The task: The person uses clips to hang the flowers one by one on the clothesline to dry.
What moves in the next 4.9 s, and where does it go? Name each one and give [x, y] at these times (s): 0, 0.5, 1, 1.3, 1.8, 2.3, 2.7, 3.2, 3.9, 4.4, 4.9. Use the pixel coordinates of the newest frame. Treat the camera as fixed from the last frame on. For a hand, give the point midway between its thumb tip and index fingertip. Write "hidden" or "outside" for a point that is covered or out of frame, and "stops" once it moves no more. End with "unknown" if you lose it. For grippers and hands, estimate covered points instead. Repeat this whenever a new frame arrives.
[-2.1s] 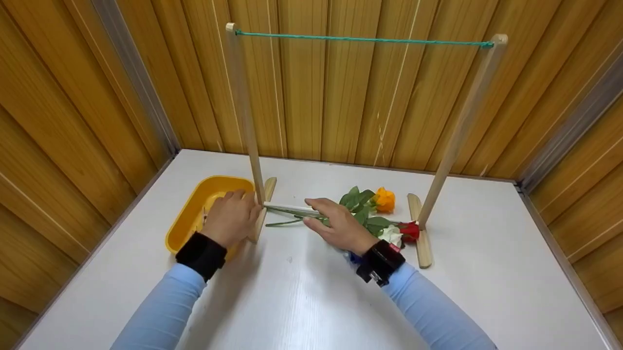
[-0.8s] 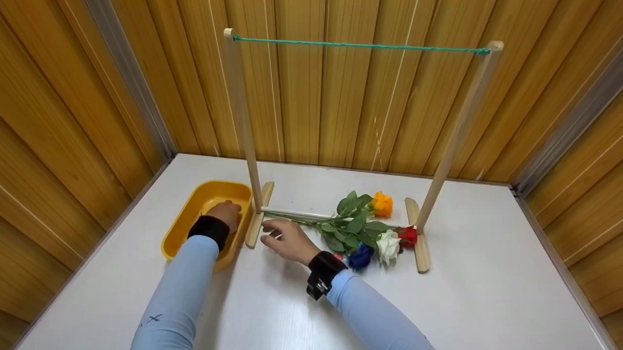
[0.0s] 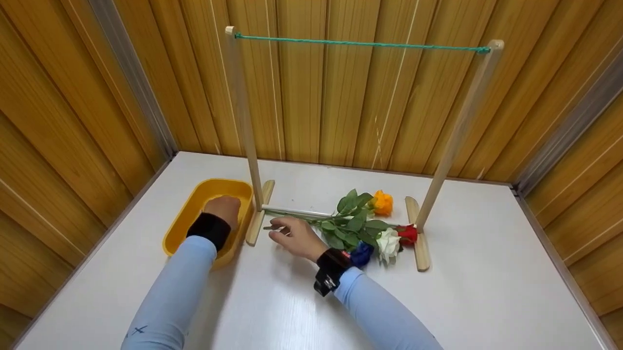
wooden clip: hidden hidden [294, 218] [303, 226] [308, 233] [307, 235] [306, 236] [305, 232] [295, 222] stops
left hand: [236, 219] [268, 209] [298, 221] [310, 229] [321, 234] [314, 236] [311, 237] [309, 234] [298, 226] stops
right hand: [275, 232] [290, 220] [307, 219] [312, 228] [319, 237] [322, 234] [321, 235] [321, 233] [324, 219] stops

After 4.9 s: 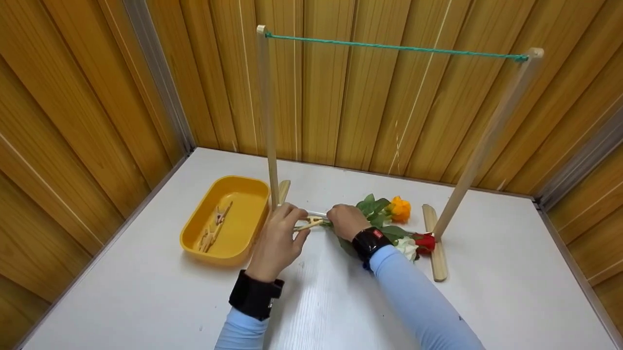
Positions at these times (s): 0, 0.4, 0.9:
orange rose: [373, 207] [375, 207] [378, 194]
right hand: [340, 226] [340, 222] [346, 200]

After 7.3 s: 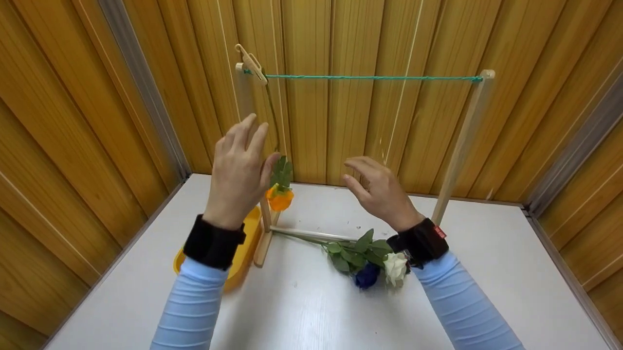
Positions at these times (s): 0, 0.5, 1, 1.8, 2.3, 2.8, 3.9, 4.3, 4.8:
left hand: [278, 143] [297, 203] [307, 240] [305, 248] [273, 250] [241, 256] [223, 266] [220, 259] [223, 259]
right hand: [349, 174] [361, 205] [361, 235] [340, 258] [319, 251] [303, 237] [281, 244] [276, 248] [277, 248]

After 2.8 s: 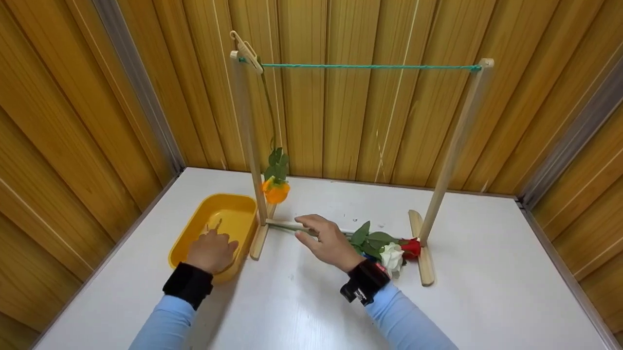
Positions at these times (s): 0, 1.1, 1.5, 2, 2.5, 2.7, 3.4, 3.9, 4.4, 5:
wooden clip: hidden hidden hidden hidden [221, 247] [229, 242] [259, 231] [291, 233] [307, 236] [309, 234]
left hand: [237, 248] [219, 259] [215, 251] [218, 252] [228, 244] [235, 237] [266, 227] [294, 232] [310, 237] [312, 232]
right hand: [300, 229] [277, 236] [273, 240] [273, 240] [275, 240] [277, 239] [285, 234] [301, 237] [314, 244] [319, 245]

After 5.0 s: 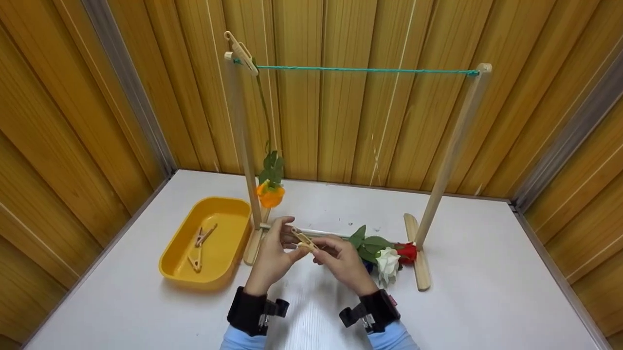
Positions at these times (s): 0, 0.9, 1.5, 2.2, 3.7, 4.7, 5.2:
white rose: [368, 251] [368, 251] [369, 254] [365, 255] [349, 234] [366, 204] [371, 192]
wooden clip: [305, 240] [299, 233] [291, 229] [290, 229] [289, 229] [292, 227] [295, 194]
left hand: [308, 237] [305, 232] [296, 227] [297, 228] [297, 227] [300, 226] [304, 195]
right hand: [315, 250] [333, 247] [338, 258] [342, 264] [358, 239] [377, 211] [376, 195]

